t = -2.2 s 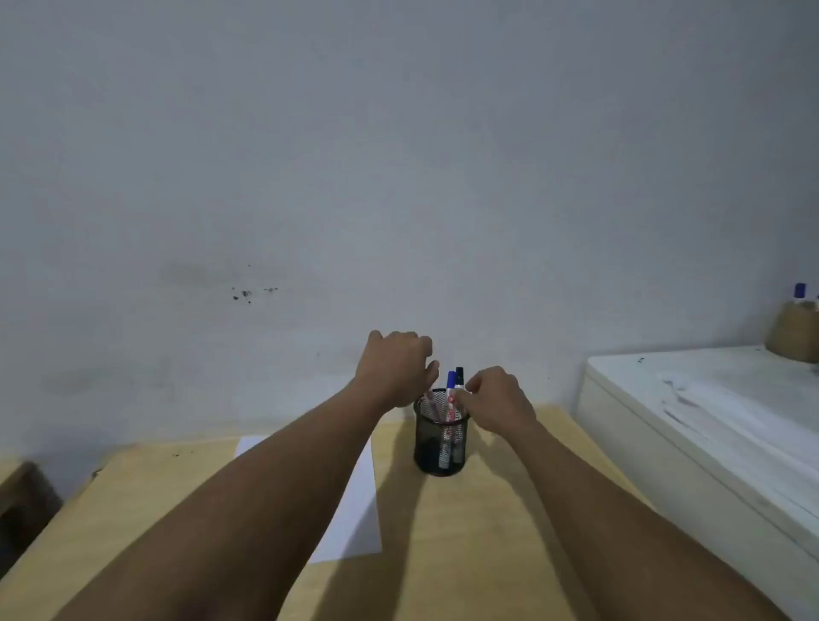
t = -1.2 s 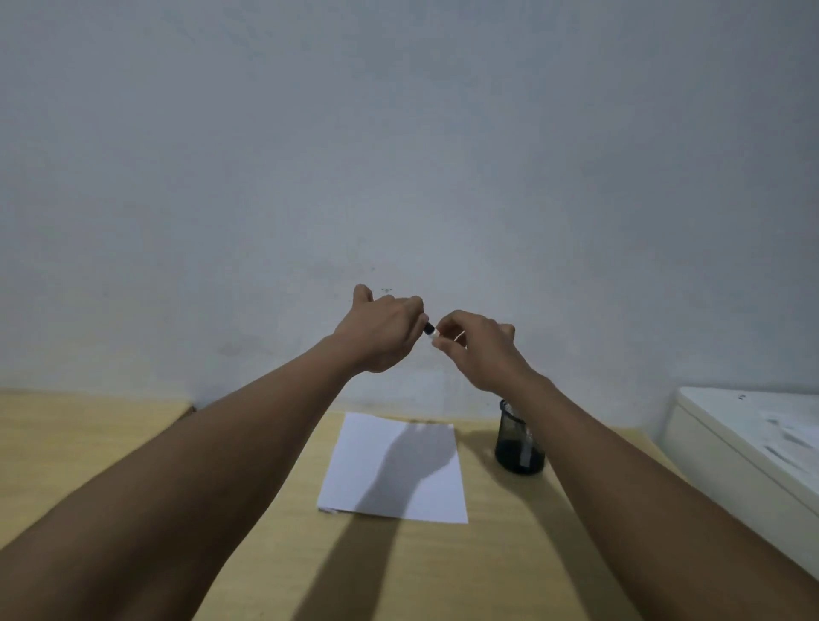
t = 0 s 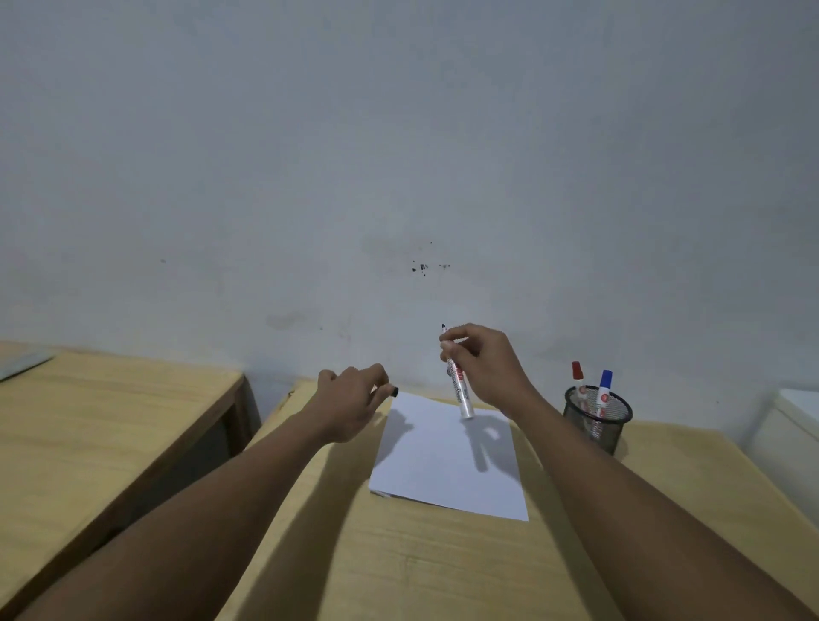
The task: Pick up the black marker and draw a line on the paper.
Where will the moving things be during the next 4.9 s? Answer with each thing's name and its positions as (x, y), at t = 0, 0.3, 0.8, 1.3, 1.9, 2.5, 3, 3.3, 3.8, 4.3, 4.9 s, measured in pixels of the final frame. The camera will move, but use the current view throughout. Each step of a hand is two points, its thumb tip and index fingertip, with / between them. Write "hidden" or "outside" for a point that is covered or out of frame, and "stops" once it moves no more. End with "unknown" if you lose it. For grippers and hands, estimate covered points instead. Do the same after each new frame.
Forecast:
black marker: (457, 375) (428, 368) (442, 385) (432, 383) (430, 389) (429, 392) (446, 376) (477, 338) (599, 281) (649, 282) (642, 322)
black marker cap: (394, 391) (395, 437) (402, 448) (403, 451) (396, 444) (397, 445) (396, 438) (403, 409) (511, 293) (573, 282) (635, 271)
left hand: (388, 381)/(383, 392) (392, 426)/(390, 440) (399, 438)/(386, 451) (397, 439)/(394, 450) (391, 431)/(391, 444) (390, 431)/(391, 445) (390, 428)/(391, 440) (394, 404)/(401, 410) (496, 297)/(498, 301) (551, 286)/(553, 289) (622, 267)/(621, 253)
right hand: (448, 344)/(441, 345) (430, 370)/(426, 349) (416, 398)/(419, 393) (410, 394)/(413, 405) (406, 400)/(407, 411) (405, 403)/(410, 417) (421, 381)/(418, 389) (458, 330)/(445, 343) (561, 281)/(558, 282) (598, 273)/(586, 282) (625, 297)/(626, 288)

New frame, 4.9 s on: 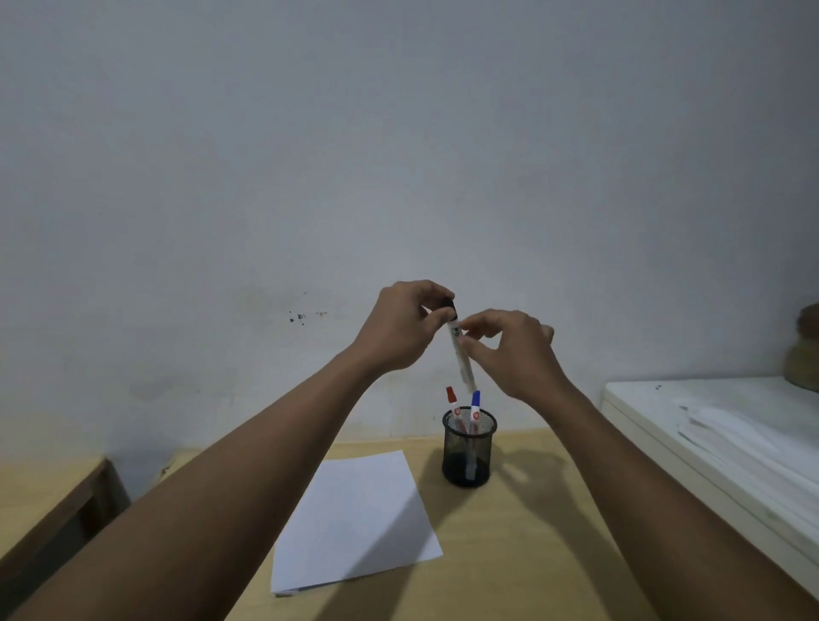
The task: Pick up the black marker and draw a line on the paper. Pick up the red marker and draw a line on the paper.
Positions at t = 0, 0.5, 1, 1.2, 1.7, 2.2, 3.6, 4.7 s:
black marker: (461, 350) (496, 383) (486, 424) (484, 422) hidden hidden (476, 418) (476, 418)
red marker: (458, 420) (458, 420) (458, 420) (458, 422) (437, 380) (378, 351) (346, 399) (323, 436)
black marker cap: (450, 309) (503, 349) (488, 399) (485, 395) hidden hidden (477, 390) (477, 390)
red marker cap: (450, 394) (450, 394) (450, 394) (451, 398) (426, 350) hidden hidden hidden
left hand: (449, 305)/(449, 293) (463, 360)/(455, 350) (458, 386)/(442, 376) (453, 389)/(449, 389) (426, 337)/(425, 340) (367, 323)/(356, 335) (276, 482)/(274, 493) (278, 496)/(282, 493)
right hand: (456, 329)/(458, 321) (493, 368)/(497, 367) (480, 404)/(488, 410) (481, 402)/(487, 407) (438, 354)/(441, 345) (379, 351)/(379, 367) (327, 402)/(330, 394) (299, 455)/(300, 462)

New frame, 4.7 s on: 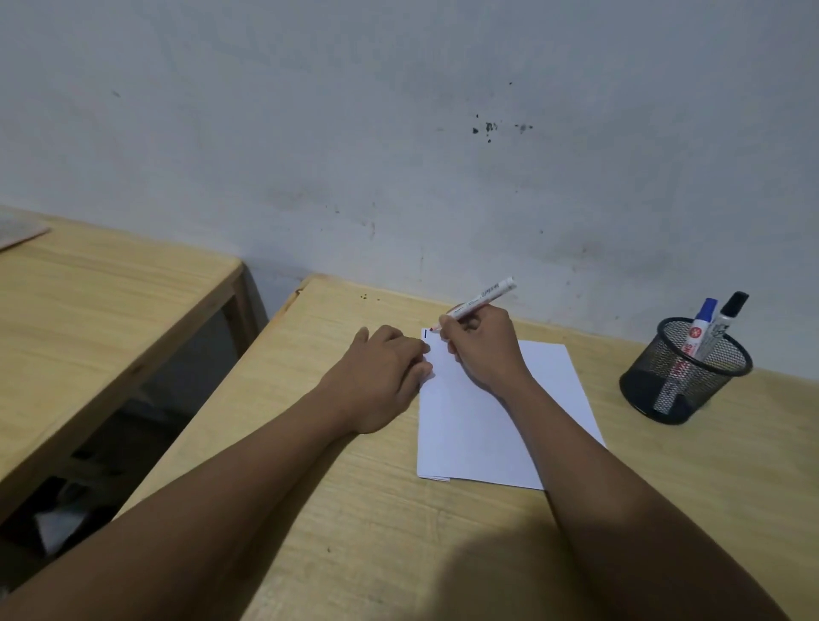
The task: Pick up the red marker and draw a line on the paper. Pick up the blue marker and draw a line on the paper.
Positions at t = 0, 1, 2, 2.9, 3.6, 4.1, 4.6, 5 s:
red marker: (475, 303) (473, 305) outside outside (771, 307) (714, 348) (689, 340) (689, 340)
blue marker: (686, 355) (686, 355) (686, 355) (686, 355) (686, 355) (686, 355) (692, 305) (713, 222)
red marker cap: hidden hidden (637, 178) outside (792, 263) (724, 315) (690, 301) (690, 301)
blue marker cap: (706, 310) (706, 310) (706, 310) (706, 310) (706, 310) (706, 310) (693, 253) (695, 171)
left hand: (426, 363)/(423, 356) (425, 361)/(424, 356) (655, 180)/(668, 174) outside (761, 279)/(732, 260) (702, 312)/(693, 284) (701, 257)/(692, 252) (712, 171)/(693, 176)
right hand: (446, 319)/(444, 327) (441, 324)/(443, 333) (789, 155)/(765, 161) outside (778, 302)/(792, 291) (732, 323)/(733, 331) (759, 285)/(773, 275) (692, 246)/(688, 244)

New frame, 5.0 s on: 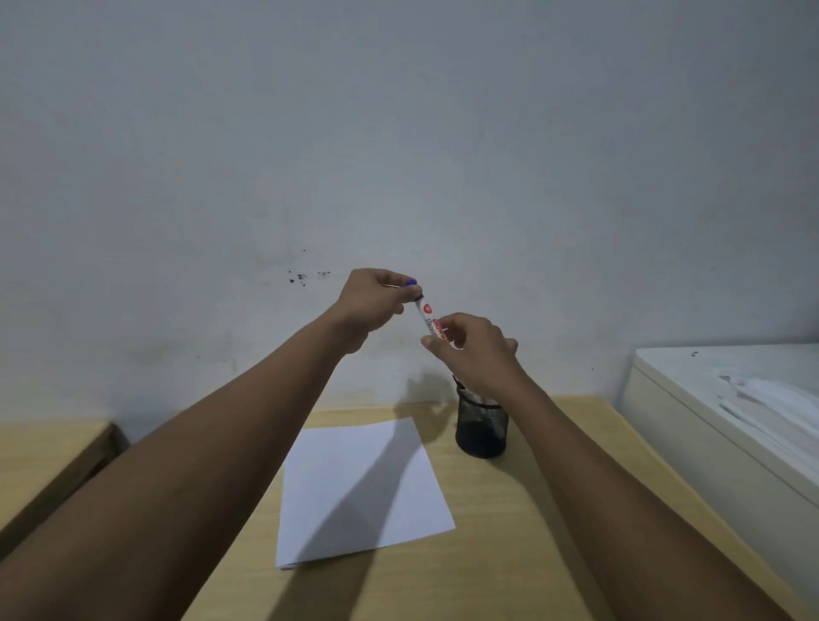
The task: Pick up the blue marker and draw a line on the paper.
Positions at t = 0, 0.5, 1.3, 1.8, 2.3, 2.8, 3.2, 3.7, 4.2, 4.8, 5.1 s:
blue marker: (429, 316) (403, 310) (365, 320) (337, 404) (331, 407) (331, 405) (331, 406) (344, 385) (396, 325) (444, 306) (431, 330)
blue marker cap: (413, 288) (353, 298) (297, 409) (267, 467) (280, 466) (280, 466) (280, 466) (276, 464) (323, 349) (385, 324) (383, 339)
left hand: (418, 288)/(416, 291) (367, 290)/(365, 314) (297, 347)/(298, 379) (274, 466)/(275, 472) (286, 462)/(290, 459) (285, 463)/(289, 457) (285, 463)/(290, 455) (283, 459)/(287, 454) (333, 350)/(334, 348) (397, 327)/(392, 322) (391, 342)/(384, 335)
right hand: (426, 332)/(433, 329) (410, 304)/(411, 312) (349, 323)/(351, 321) (312, 405)/(312, 408) (307, 423)/(312, 434) (308, 422)/(313, 438) (306, 424)/(316, 441) (315, 397)/(320, 400) (372, 323)/(367, 327) (418, 303)/(412, 315) (410, 316)/(405, 335)

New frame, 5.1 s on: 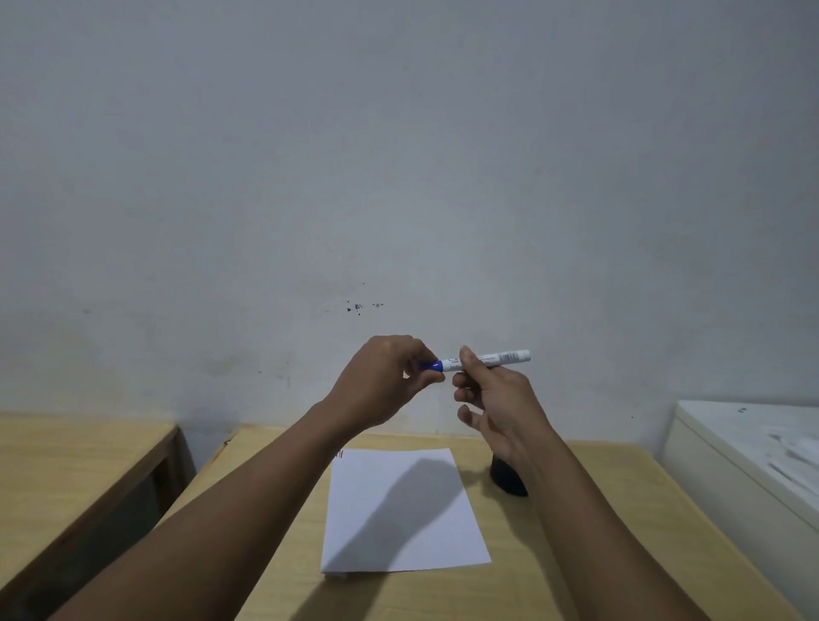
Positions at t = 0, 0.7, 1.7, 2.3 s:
blue marker: (477, 361) (511, 373) (524, 434) (523, 435)
black marker cap: (497, 414) (497, 414) (498, 416) (499, 392)
blue marker cap: (433, 366) (508, 334) (524, 401) (520, 401)
left hand: (439, 370)/(433, 364) (498, 345)/(492, 334) (530, 438)/(493, 401) (506, 401)/(496, 401)
right hand: (458, 348)/(452, 364) (501, 358)/(510, 365) (520, 409)/(525, 414) (517, 409)/(517, 416)

